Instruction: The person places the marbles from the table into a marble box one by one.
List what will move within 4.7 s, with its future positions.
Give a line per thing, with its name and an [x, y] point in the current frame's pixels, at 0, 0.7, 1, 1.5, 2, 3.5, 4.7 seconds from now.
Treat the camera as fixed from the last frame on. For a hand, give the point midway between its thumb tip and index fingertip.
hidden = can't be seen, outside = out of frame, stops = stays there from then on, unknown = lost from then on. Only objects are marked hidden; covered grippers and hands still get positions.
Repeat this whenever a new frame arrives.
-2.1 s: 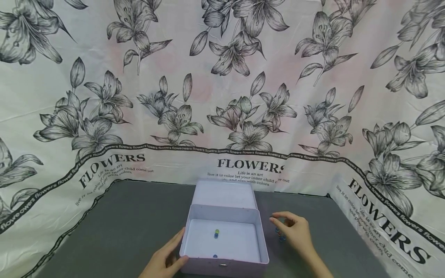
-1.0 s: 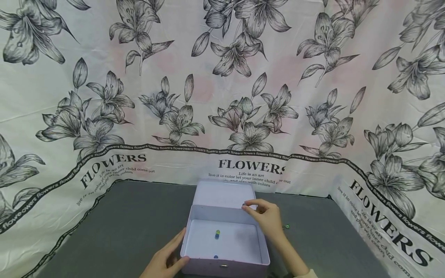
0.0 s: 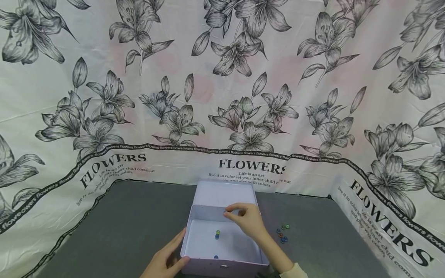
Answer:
blue glass marble: [225, 212] [224, 231] [224, 234] [219, 243] [219, 243] [219, 243] hidden
right hand: [228, 212] [226, 230] [226, 231] [226, 225] [236, 217] [285, 236] [286, 237]

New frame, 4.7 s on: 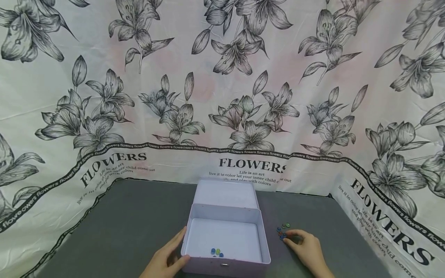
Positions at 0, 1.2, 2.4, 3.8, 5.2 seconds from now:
blue glass marble: [284, 237] [281, 223] [251, 207] [221, 209] [217, 235]
right hand: [287, 235] [283, 221] [254, 206] [225, 204] [223, 229]

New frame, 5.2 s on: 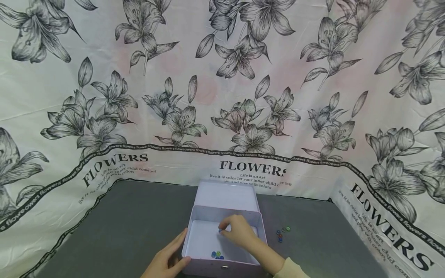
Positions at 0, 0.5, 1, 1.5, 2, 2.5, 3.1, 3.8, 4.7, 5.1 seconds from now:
blue glass marble: [220, 230] [222, 247] stops
blue glass marble: [280, 241] [280, 241] [280, 241] [280, 241] [280, 241] [280, 240] [280, 239] [280, 239] [275, 220] [263, 214]
right hand: [223, 231] [225, 226] [229, 219] [245, 219] [274, 215] [282, 228] [281, 238] [282, 238] [277, 220] [266, 214]

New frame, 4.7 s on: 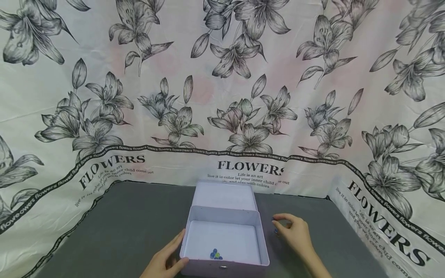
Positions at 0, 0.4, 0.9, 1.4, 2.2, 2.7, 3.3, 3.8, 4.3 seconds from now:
blue glass marble: [273, 219] [261, 213] [244, 211] [232, 208] [225, 214] [222, 226] [222, 230] [219, 252] [219, 252]
right hand: [275, 218] [264, 213] [246, 211] [235, 208] [228, 213] [225, 225] [225, 230] [227, 223] [235, 217]

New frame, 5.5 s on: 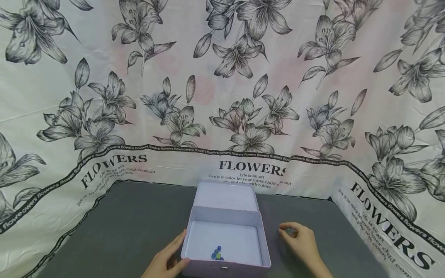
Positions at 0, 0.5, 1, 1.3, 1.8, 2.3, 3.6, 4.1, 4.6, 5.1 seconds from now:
red glass marble: hidden [281, 238] [280, 236] [280, 235] [279, 234] [280, 232] [263, 210] [244, 208] [229, 204] [226, 209]
right hand: [281, 228] [283, 238] [283, 237] [282, 235] [281, 233] [281, 232] [264, 210] [245, 210] [231, 207] [228, 213]

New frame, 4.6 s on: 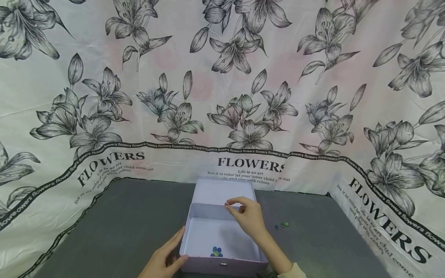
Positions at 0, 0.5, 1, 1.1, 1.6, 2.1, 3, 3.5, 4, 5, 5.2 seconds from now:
red glass marble: [227, 204] [223, 208] [221, 224] [221, 227] [218, 234] stops
green glass marble: [286, 224] [286, 224] [286, 224] [286, 224] [286, 224] [286, 224] [286, 224] [286, 224] [286, 223] [285, 216] [280, 211]
right hand: [230, 204] [226, 210] [227, 225] [227, 226] [228, 221] [239, 212] [289, 214] [292, 219] [288, 220] [286, 214] [283, 210]

